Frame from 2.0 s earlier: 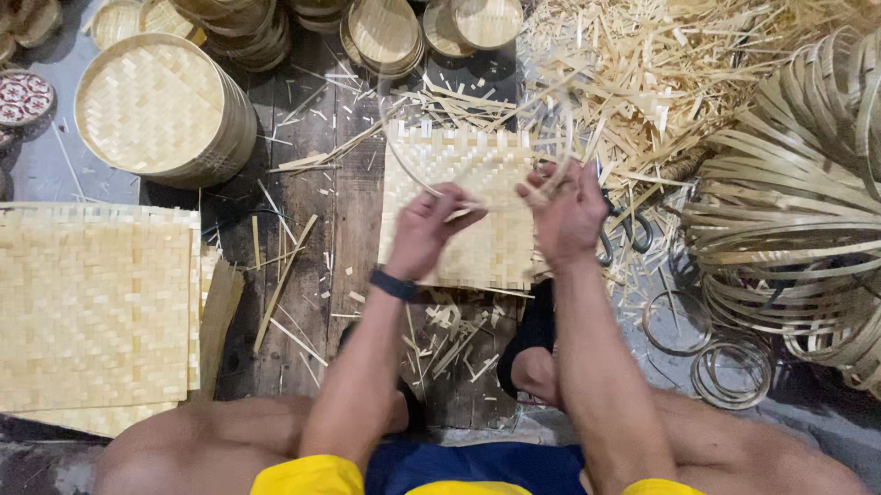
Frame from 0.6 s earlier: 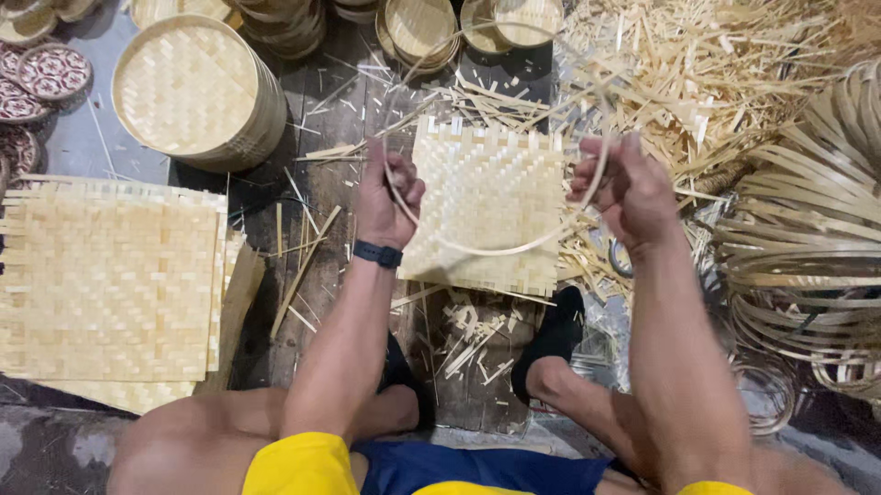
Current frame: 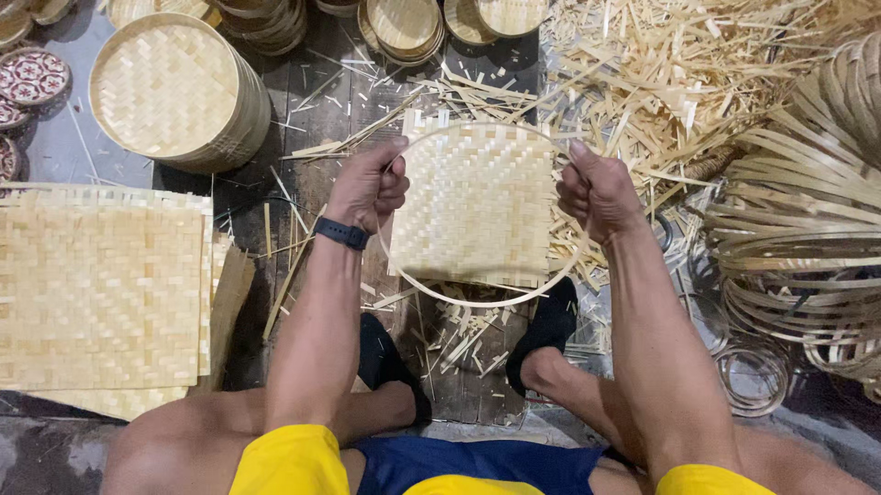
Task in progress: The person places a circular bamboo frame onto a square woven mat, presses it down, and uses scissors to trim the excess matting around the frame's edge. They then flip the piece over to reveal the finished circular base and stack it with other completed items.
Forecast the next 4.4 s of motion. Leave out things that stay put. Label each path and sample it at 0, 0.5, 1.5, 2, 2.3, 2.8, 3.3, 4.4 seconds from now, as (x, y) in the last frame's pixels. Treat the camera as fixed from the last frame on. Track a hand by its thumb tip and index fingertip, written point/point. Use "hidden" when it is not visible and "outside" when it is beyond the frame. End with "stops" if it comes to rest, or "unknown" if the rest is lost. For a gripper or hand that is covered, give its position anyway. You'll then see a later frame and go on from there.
circular bamboo hoop frame: (482, 213) (472, 201) (470, 199) (469, 204) (467, 198) (477, 194) (474, 200) (473, 192)
woven bamboo mat: (474, 203) (474, 203) (474, 203) (474, 203) (474, 203) (477, 188) (474, 194) (474, 184)
left hand: (399, 137)/(393, 162) (400, 188)/(398, 192) (406, 200)/(401, 200) (405, 205)/(400, 204) (417, 183)/(405, 175) (469, 137)/(468, 137) (467, 135)/(456, 150) (425, 125)/(423, 131)
right hand: (577, 143)/(583, 179) (535, 198)/(545, 194) (534, 197)/(542, 195) (533, 202)/(540, 199) (501, 207)/(517, 184) (437, 261)/(441, 222) (484, 136)/(483, 135) (443, 123)/(455, 139)

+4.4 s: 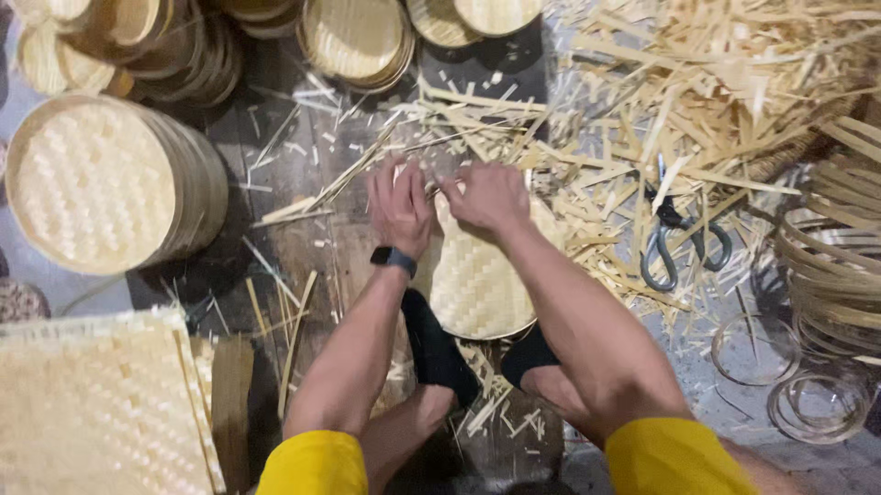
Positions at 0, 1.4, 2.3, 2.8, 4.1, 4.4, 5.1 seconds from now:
circular bamboo hoop frame: (489, 258) (489, 261) (493, 278) (474, 266) (486, 280) (481, 282) (486, 277)
round wooden mold block: hidden hidden (494, 276) (476, 265) (486, 277) (482, 280) (488, 275)
large metal scissors: (674, 227) (674, 227) (674, 227) (667, 228) (601, 305) (622, 309) (580, 248)
left hand: (417, 178)/(416, 178) (401, 235)/(406, 243) (531, 292)/(461, 240) (517, 285)/(453, 219) (519, 303)/(488, 236) (525, 303)/(487, 236) (518, 307)/(496, 238)
right hand: (440, 175)/(460, 184) (558, 289)/(572, 269) (636, 255)/(646, 251) (652, 269)/(699, 244) (585, 335)/(594, 325) (606, 322)/(622, 310) (599, 272)/(619, 255)

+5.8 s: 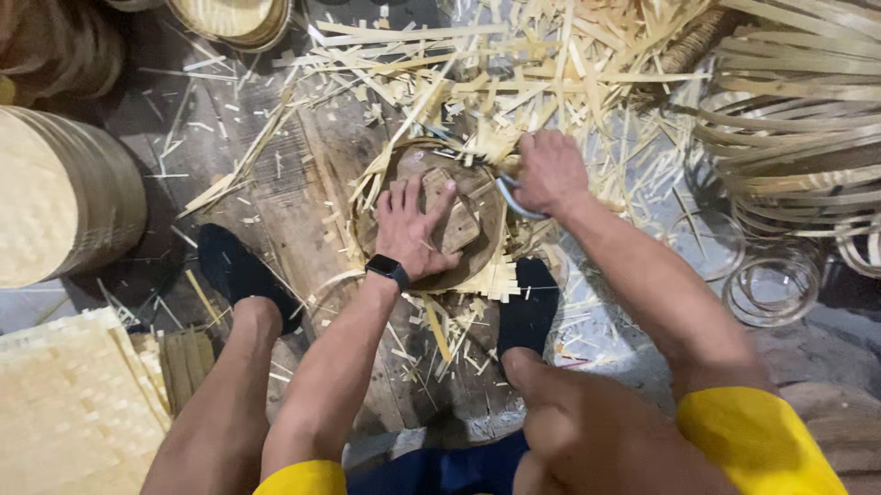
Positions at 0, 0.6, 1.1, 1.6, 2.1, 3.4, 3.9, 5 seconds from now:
circular bamboo hoop frame: (429, 216) (417, 222) (417, 219) (417, 228) (426, 223) (414, 229) (413, 228) (404, 234)
woven bamboo mat: (432, 216) (417, 222) (417, 219) (417, 228) (426, 223) (414, 229) (413, 228) (404, 234)
round wooden mold block: (432, 216) (419, 222) (418, 221) (418, 228) (426, 223) (414, 227) (413, 228) (404, 234)
large metal scissors: (489, 168) (499, 159) (505, 165) (509, 168) (498, 160) (505, 168) (478, 167) (480, 172)
left hand: (454, 262)/(453, 184) (465, 246)/(404, 177) (454, 256)/(405, 175) (443, 272)/(423, 182) (465, 256)/(386, 188) (452, 228)/(373, 183) (453, 250)/(405, 181) (456, 246)/(398, 185)
right hand: (512, 182)/(533, 155) (529, 170)/(539, 148) (519, 177)/(542, 159) (522, 176)/(550, 160) (516, 171)/(538, 156) (514, 177)/(539, 156) (506, 164)/(525, 157) (514, 181)/(528, 169)

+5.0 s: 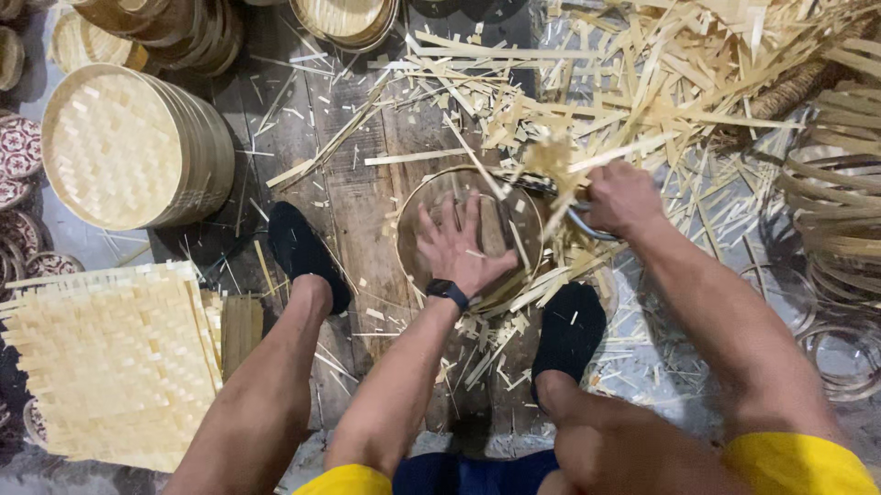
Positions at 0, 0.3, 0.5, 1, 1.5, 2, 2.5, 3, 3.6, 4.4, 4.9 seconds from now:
circular bamboo hoop frame: (469, 239) (474, 241) (472, 244) (476, 244) (472, 248) (482, 252) (480, 256) (481, 257) (486, 251) (481, 231) (509, 207)
woven bamboo mat: (469, 239) (474, 241) (472, 244) (476, 244) (472, 248) (482, 252) (480, 256) (481, 257) (486, 251) (481, 231) (509, 207)
round wooden mold block: (469, 239) (474, 241) (472, 245) (476, 245) (471, 253) (480, 258) (479, 260) (480, 258) (487, 250) (482, 230) (519, 229)
large metal scissors: (555, 191) (548, 195) (567, 199) (632, 135) (656, 154) stops
left hand: (517, 259)/(472, 192) (514, 277)/(491, 199) (505, 287)/(502, 209) (506, 265)/(496, 194) (489, 167)/(490, 151) (499, 184)/(493, 179) (479, 172)/(477, 169) (429, 217)/(421, 217) (422, 256)/(416, 258) (447, 279)/(449, 279) (487, 255)/(465, 209)
right hand: (587, 205)/(605, 195) (571, 203)/(594, 189) (584, 207)/(602, 195) (627, 174)/(656, 168) (534, 245)/(558, 224) (544, 236)/(551, 232) (544, 242)/(551, 244) (546, 250)/(551, 252) (551, 256)/(556, 259) (544, 253)/(550, 254) (525, 226)/(500, 207)

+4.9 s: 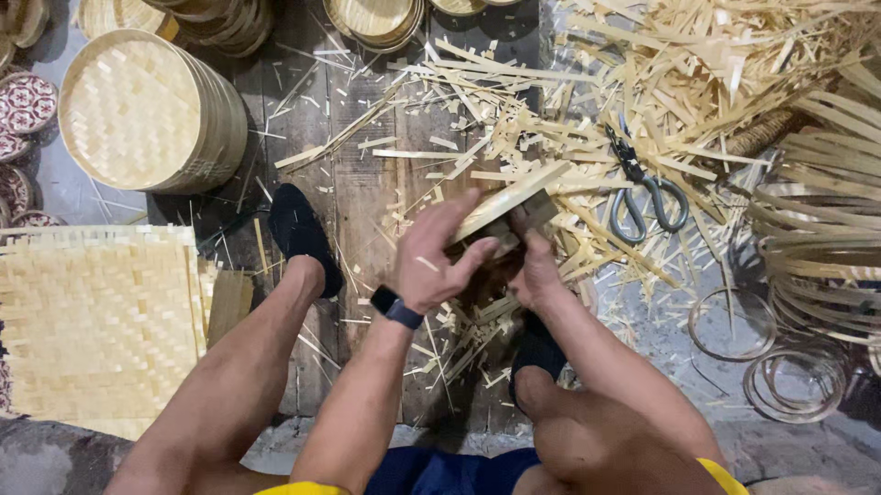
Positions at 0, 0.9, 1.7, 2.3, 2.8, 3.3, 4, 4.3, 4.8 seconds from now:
circular bamboo hoop frame: (507, 201) (396, 171) (478, 202) (381, 122) (107, 98) (105, 96) (99, 103) stops
woven bamboo mat: (507, 201) (396, 171) (478, 202) (381, 122) (107, 98) (105, 96) (99, 103) stops
round wooden mold block: (512, 224) (522, 238) (507, 217) (496, 201) stops
left hand: (485, 237)/(469, 195) (314, 135)/(325, 150) (453, 179)/(447, 175) (368, 209)/(367, 210) (187, 163)/(187, 147) (182, 159)/(186, 151) (181, 162)/(185, 158) (184, 163)/(187, 159) (176, 162)/(183, 156)
right hand: (519, 220)/(495, 207) (573, 245)/(544, 233) (533, 289)/(536, 287) (538, 284)/(541, 282) stops

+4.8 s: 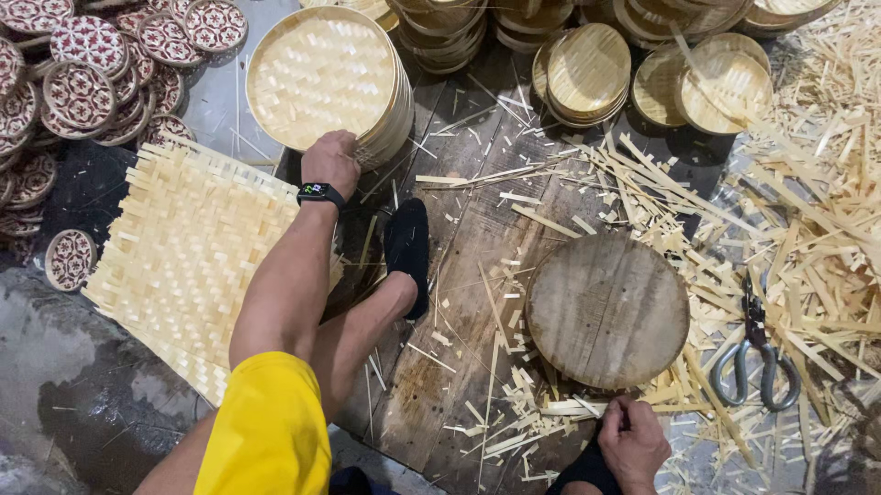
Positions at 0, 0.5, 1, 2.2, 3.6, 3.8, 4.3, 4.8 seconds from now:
woven bamboo mat: (197, 268) (197, 268) (197, 268) (197, 268) (133, 222) (289, 155) (619, 332) (593, 313)
left hand: (345, 151)/(352, 148) (343, 147)/(350, 142) (346, 149)/(356, 148) (324, 139)/(323, 139) (101, 298)/(109, 278) (267, 314)/(284, 270) (547, 351)/(551, 329) (522, 288)/(509, 277)
right hand: (614, 404)/(618, 404) (614, 404)/(619, 404) (613, 401)/(620, 401) (615, 398)/(621, 397) (623, 406)/(624, 402) (639, 399)/(634, 391) (668, 371)/(675, 363) (660, 361)/(673, 361)

